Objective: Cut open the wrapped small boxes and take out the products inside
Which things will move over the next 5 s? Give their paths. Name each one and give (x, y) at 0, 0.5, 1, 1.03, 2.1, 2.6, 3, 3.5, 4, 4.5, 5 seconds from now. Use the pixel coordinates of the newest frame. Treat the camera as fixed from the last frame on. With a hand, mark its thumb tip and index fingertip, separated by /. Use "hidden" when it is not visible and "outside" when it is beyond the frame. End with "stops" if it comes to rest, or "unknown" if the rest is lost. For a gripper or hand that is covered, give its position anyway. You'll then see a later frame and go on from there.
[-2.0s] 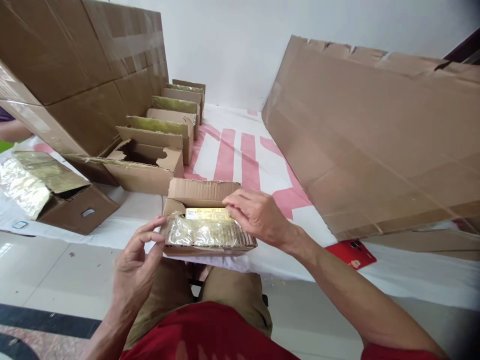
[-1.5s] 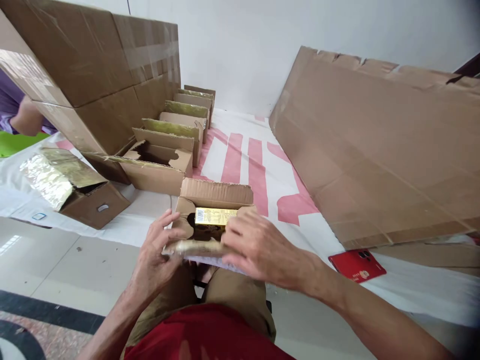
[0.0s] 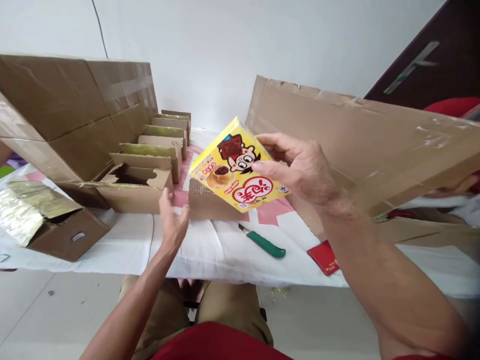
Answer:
small taped cardboard box: (214, 203) (214, 203) (214, 203) (214, 203) (214, 203) (214, 203) (214, 203) (214, 203) (214, 203) (193, 203) (151, 190)
yellow snack box: (239, 168) (220, 191) (196, 122) (197, 111) (148, 215) (141, 210) (140, 207) (149, 188) (148, 181) stops
left hand: (189, 201)/(172, 185) (181, 214)/(179, 188) (141, 155)/(135, 136) (138, 145)/(130, 124) (123, 229)/(125, 223) (142, 220)/(120, 211) (153, 210)/(126, 204) (159, 192)/(136, 184) (170, 203)/(157, 191) (170, 217)/(165, 211) (146, 212)/(118, 207)
right hand: (249, 165)/(243, 145) (215, 187)/(200, 172) (244, 151)/(244, 112) (245, 147)/(246, 102) (168, 236)/(163, 210) (163, 232)/(158, 210) (162, 228)/(159, 205) (161, 212)/(162, 191) (237, 234)/(231, 229) (215, 218)/(219, 201) (179, 212)/(182, 196)

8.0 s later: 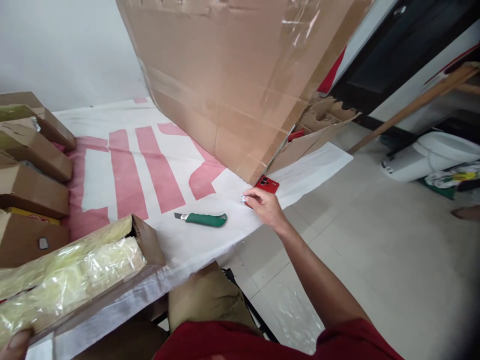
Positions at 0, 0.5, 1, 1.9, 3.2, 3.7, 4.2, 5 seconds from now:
small taped cardboard box: hidden hidden (68, 282) (62, 280) (89, 265) (85, 269) (69, 276) (70, 280)
green utility knife: (203, 219) (203, 219) (203, 219) (64, 260) hidden (197, 216) (193, 232) (193, 232)
small white label: (245, 199) (210, 175) (204, 174) stops
right hand: (244, 195)/(240, 195) (212, 174)/(207, 176) (208, 192)/(206, 187) (80, 255)/(77, 252) unknown

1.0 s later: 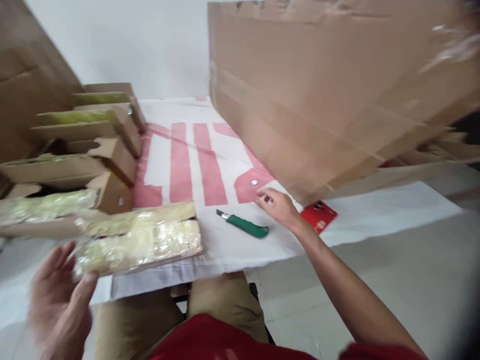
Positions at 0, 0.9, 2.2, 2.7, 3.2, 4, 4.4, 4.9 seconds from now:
small taped cardboard box: (141, 243) (151, 236) (164, 232) (163, 235) (155, 237) (154, 241) (156, 222) (177, 215)
red rice cracker bag: hidden hidden hidden hidden (164, 227) (164, 227) (162, 208) (168, 207)
green utility knife: (245, 224) (156, 227) hidden (239, 222) (247, 241) stops
left hand: (97, 265)/(60, 242) (120, 243)/(117, 223) (134, 241)/(128, 220) (118, 254)/(113, 244) (108, 272)/(106, 274) (124, 277)/(120, 270) (121, 266)/(124, 262) (135, 242)/(140, 237)
right hand: (256, 201)/(253, 196) (165, 227)/(158, 222) unknown

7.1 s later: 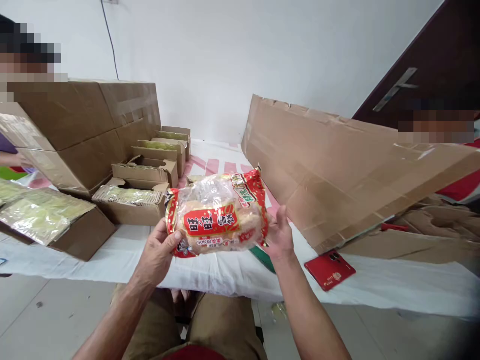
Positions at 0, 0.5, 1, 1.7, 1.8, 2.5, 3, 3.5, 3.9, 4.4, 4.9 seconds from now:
red rice cracker bag: (217, 213) (215, 150) (230, 104) (193, 218) (188, 218) (143, 213) (130, 215) (128, 214) (139, 198) (148, 184) (146, 185)
left hand: (186, 229)/(184, 218) (168, 145)/(163, 141) (169, 128)/(157, 102) (137, 217)/(131, 207) (133, 215)/(125, 206) (114, 225)/(110, 219) (134, 230)/(112, 227) (140, 224)/(115, 222) (149, 208)/(128, 206) (158, 192)/(136, 194) (169, 209)/(150, 203)

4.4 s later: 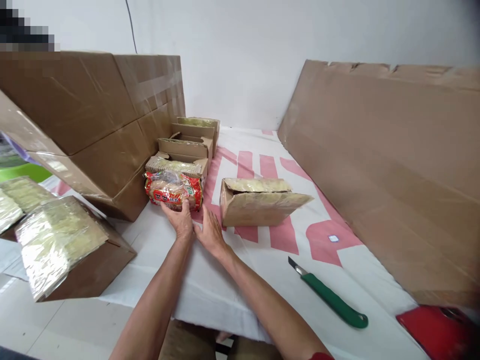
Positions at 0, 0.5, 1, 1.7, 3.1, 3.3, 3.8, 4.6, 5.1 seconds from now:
small taped cardboard box: (261, 202) (261, 202) (262, 204) (241, 248) (167, 198) (173, 187) (174, 181) stops
red rice cracker bag: (174, 189) (182, 159) stops
small taped cardboard box: (71, 248) (71, 248) (71, 248) (71, 248) (71, 248) (71, 248) (71, 248) (129, 250) (242, 274)
left hand: (185, 199)/(160, 199) (200, 225)/(177, 213) (242, 227)/(221, 202) (206, 262)/(195, 247) (184, 216)/(157, 210) (190, 204)/(164, 199) (196, 205)/(178, 193) (165, 312)/(149, 280) (237, 356)/(249, 342)
right hand: (195, 224)/(199, 203) (283, 253)/(275, 250) (292, 220)/(289, 199) (277, 250)/(275, 232) (187, 222)/(199, 196) (194, 206)/(203, 184) (199, 201)/(201, 191) (181, 230)/(174, 228) (333, 259)/(305, 247)

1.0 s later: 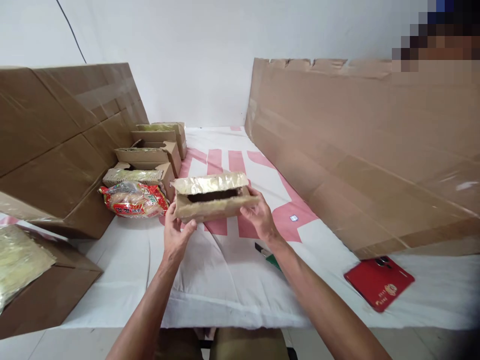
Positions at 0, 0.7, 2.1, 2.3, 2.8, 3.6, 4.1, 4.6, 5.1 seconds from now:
small taped cardboard box: (214, 196) (194, 240) (126, 206) (132, 194) (133, 188) stops
green utility knife: (269, 256) (269, 256) (269, 256) (269, 256) (269, 256) (269, 256) (269, 256) (279, 262) (193, 256)
small taped cardboard box: (37, 278) (37, 278) (37, 278) (37, 278) (37, 278) (82, 263) (187, 264) (199, 254) (191, 255)
left hand: (195, 221)/(180, 201) (162, 261)/(157, 249) (149, 221)/(122, 220) (156, 209)/(129, 208) (160, 208)/(142, 199) (121, 318)/(109, 291) (184, 339)/(189, 323) (158, 257)/(159, 238) (155, 262)/(160, 235)
right hand: (239, 206)/(242, 187) (226, 235)/(230, 220) (153, 227)/(164, 198) (160, 210)/(168, 187) (164, 204)/(167, 193) (132, 235)/(133, 235) (274, 233)/(258, 228) (289, 269)/(280, 258) (202, 259)/(196, 254)

